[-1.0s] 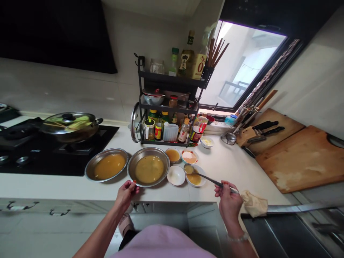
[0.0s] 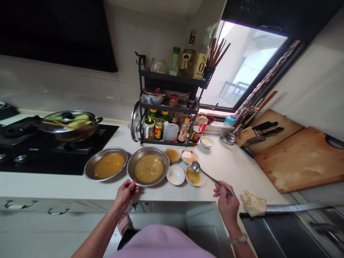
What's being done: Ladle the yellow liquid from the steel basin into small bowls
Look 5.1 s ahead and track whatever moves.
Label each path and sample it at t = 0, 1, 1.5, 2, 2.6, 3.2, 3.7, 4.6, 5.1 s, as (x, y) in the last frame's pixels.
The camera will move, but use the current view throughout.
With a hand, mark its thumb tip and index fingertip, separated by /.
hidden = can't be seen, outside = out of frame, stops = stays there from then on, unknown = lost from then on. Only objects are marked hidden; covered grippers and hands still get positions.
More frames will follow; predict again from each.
small steel ladle: (210, 178) (212, 185) (208, 179) (176, 167) (208, 178) (211, 188) (213, 186) (171, 167) (188, 165)
left hand: (138, 181)/(131, 185) (137, 181)/(132, 184) (138, 181)/(132, 185) (138, 180)/(132, 184) (138, 181)/(132, 185) (138, 181)/(131, 185) (138, 181)/(131, 184) (133, 179)/(128, 181) (132, 177)/(127, 178)
right hand: (222, 185)/(218, 181) (227, 188)/(226, 189) (225, 182)/(223, 183) (188, 173)/(185, 171) (221, 185)/(217, 182) (226, 190)/(224, 191) (230, 188)/(229, 190) (182, 172)/(179, 170) (201, 175)/(201, 174)

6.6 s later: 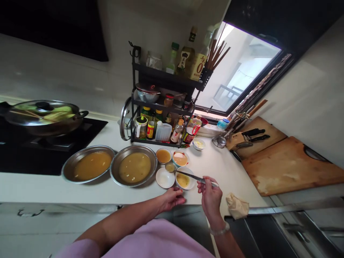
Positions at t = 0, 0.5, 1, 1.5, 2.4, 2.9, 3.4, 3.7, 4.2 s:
small steel ladle: (190, 176) (159, 171) (196, 179) (201, 195) (204, 189) (174, 168) (179, 168) (203, 189) (203, 200)
right hand: (205, 176)/(204, 177) (171, 183)/(164, 180) (209, 193)/(204, 189) (211, 207)/(207, 202) (220, 193)/(218, 193) (187, 168)/(185, 169) (193, 181)/(188, 177) (218, 202)/(213, 198) (218, 210)/(214, 208)

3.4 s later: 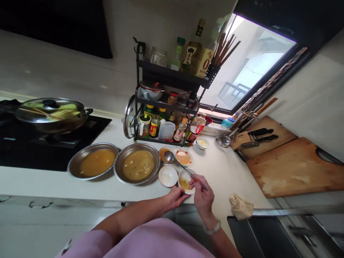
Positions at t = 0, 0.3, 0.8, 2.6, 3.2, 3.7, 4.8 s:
small steel ladle: (183, 168) (207, 189) (207, 200) (198, 175) (217, 205) (214, 201) (206, 183)
plain white bowl: (187, 181) (189, 182) (190, 183) hidden (195, 186) (192, 185) (190, 183)
right hand: (197, 181)/(192, 178) (223, 203)/(218, 199) (223, 212)/(218, 209) (212, 191)/(206, 187) (231, 226)/(225, 220) (233, 208)/(229, 207) (224, 188)/(221, 188)

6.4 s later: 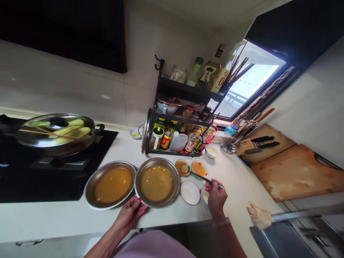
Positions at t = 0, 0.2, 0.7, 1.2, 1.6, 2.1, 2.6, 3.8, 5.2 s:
small steel ladle: (201, 177) (202, 178) (183, 182) (211, 178) (216, 181) (220, 179) (201, 178) (217, 182) (212, 174)
right hand: (214, 179)/(212, 180) (215, 180)/(214, 181) (196, 192)/(192, 189) (219, 182)/(217, 181) (229, 182)/(226, 183) (232, 180)/(229, 181) (215, 179)/(211, 179) (230, 184)/(229, 185) (224, 182)/(219, 179)

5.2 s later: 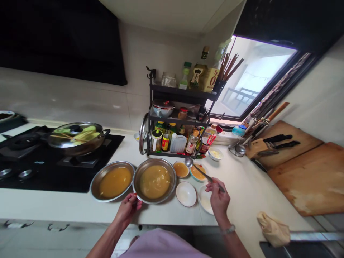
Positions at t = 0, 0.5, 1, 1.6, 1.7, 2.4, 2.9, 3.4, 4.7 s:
small steel ladle: (204, 174) (213, 184) (217, 182) (205, 177) (200, 177) (196, 174) (213, 184) (216, 183) (210, 176)
right hand: (214, 182)/(211, 180) (225, 185)/(224, 186) (228, 185)/(228, 186) (219, 179)/(219, 180) (214, 178)/(213, 179) (209, 183)/(205, 180) (224, 187)/(223, 187) (228, 185)/(228, 187) (219, 180)/(218, 180)

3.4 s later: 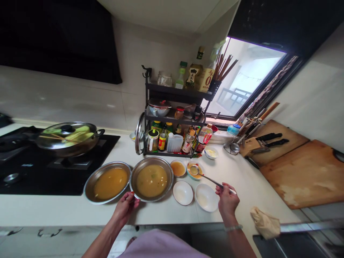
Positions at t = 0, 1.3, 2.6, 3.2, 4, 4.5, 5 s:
small steel ladle: (212, 181) (206, 174) (204, 176) (176, 178) (213, 181) (214, 180) (192, 176)
right hand: (223, 183)/(224, 184) (215, 178)/(213, 177) (218, 178)/(217, 179) (186, 188)/(181, 186) (225, 181)/(222, 181) (227, 180)/(224, 181) (204, 175)/(201, 175)

